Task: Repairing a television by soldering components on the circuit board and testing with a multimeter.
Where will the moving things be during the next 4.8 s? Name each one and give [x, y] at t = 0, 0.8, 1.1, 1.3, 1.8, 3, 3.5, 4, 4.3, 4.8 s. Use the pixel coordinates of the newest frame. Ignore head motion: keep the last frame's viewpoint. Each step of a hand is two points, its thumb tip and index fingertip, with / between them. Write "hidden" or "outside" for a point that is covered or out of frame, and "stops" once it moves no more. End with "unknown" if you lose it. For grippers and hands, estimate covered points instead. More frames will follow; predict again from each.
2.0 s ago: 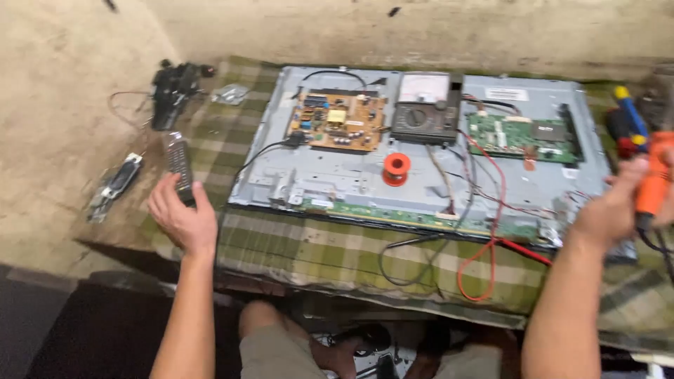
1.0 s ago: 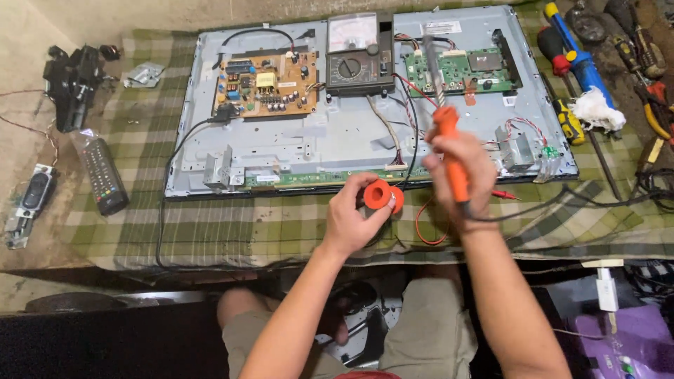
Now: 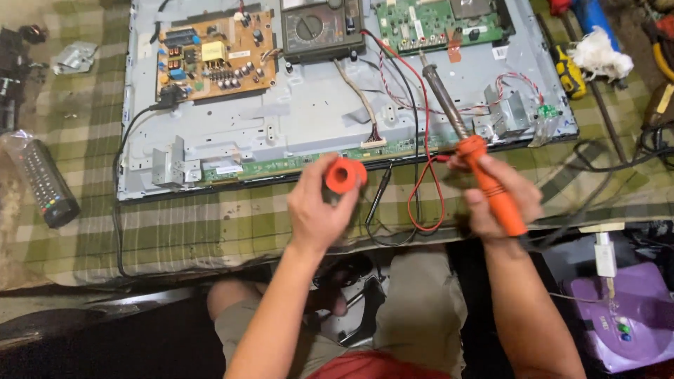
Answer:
orange solder spool: [345, 176] [360, 163] [362, 163] stops
orange-handled soldering iron: [475, 156] [500, 159] [496, 159] [493, 160] [488, 160] [508, 167] [488, 178] stops
left hand: [358, 182]/[339, 158] [372, 167]/[356, 149] [372, 167]/[360, 149] stops
right hand: [453, 191]/[467, 156] [524, 159]/[519, 153] [520, 158]/[512, 154] [520, 157]/[510, 154] [512, 156]/[505, 152] [529, 185]/[529, 161] [505, 188]/[503, 176] stops

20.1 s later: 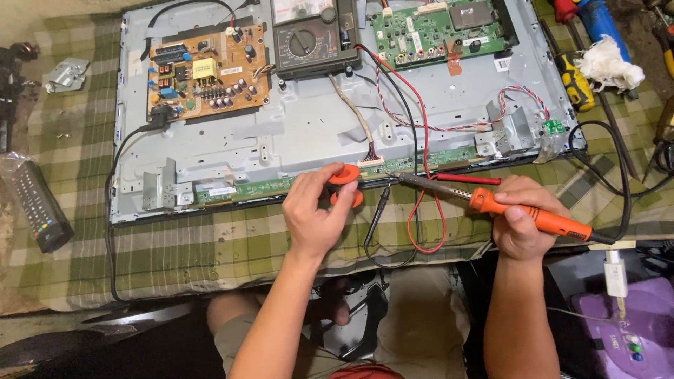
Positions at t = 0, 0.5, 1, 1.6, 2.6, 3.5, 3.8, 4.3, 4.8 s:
orange solder spool: [345, 184] [346, 184] [347, 184] [347, 183] [350, 186] [345, 186] [341, 180] [337, 179] [326, 172]
orange-handled soldering iron: [488, 201] [487, 201] [487, 201] [488, 201] [488, 203] [581, 187] outside outside outside
left hand: [352, 183]/[341, 167] [353, 182]/[343, 169] [353, 183]/[343, 169] [354, 182]/[344, 168] [358, 185]/[347, 171] [351, 184]/[342, 170] [347, 180]/[336, 163] [343, 182]/[324, 163] [329, 180]/[308, 164]
right hand: [511, 209]/[503, 199] [510, 209]/[503, 199] [510, 209]/[503, 199] [510, 210]/[503, 200] [504, 208]/[502, 199] [620, 202]/[603, 190] outside outside outside

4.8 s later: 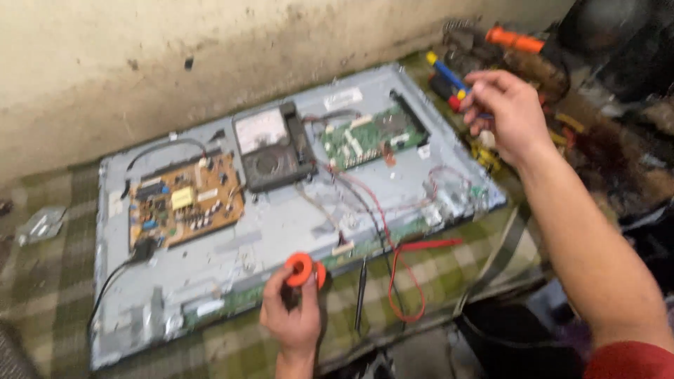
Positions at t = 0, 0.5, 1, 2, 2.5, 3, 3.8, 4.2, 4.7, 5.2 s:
orange solder spool: [305, 272] outside outside stops
red multimeter probe: [432, 244] [417, 245] [456, 245] [396, 249] stops
black multimeter probe: [360, 293] [360, 293] [360, 293] [311, 288] [344, 284] stops
left hand: [309, 277]/[289, 268] outside [324, 341]/[300, 323] [316, 317]/[322, 290] [352, 294]/[346, 273] [360, 293]/[355, 278] [356, 292]/[353, 276] stops
right hand: [475, 87]/[467, 83] [425, 256]/[422, 243] [457, 257]/[454, 245] [373, 259]/[367, 253] stops

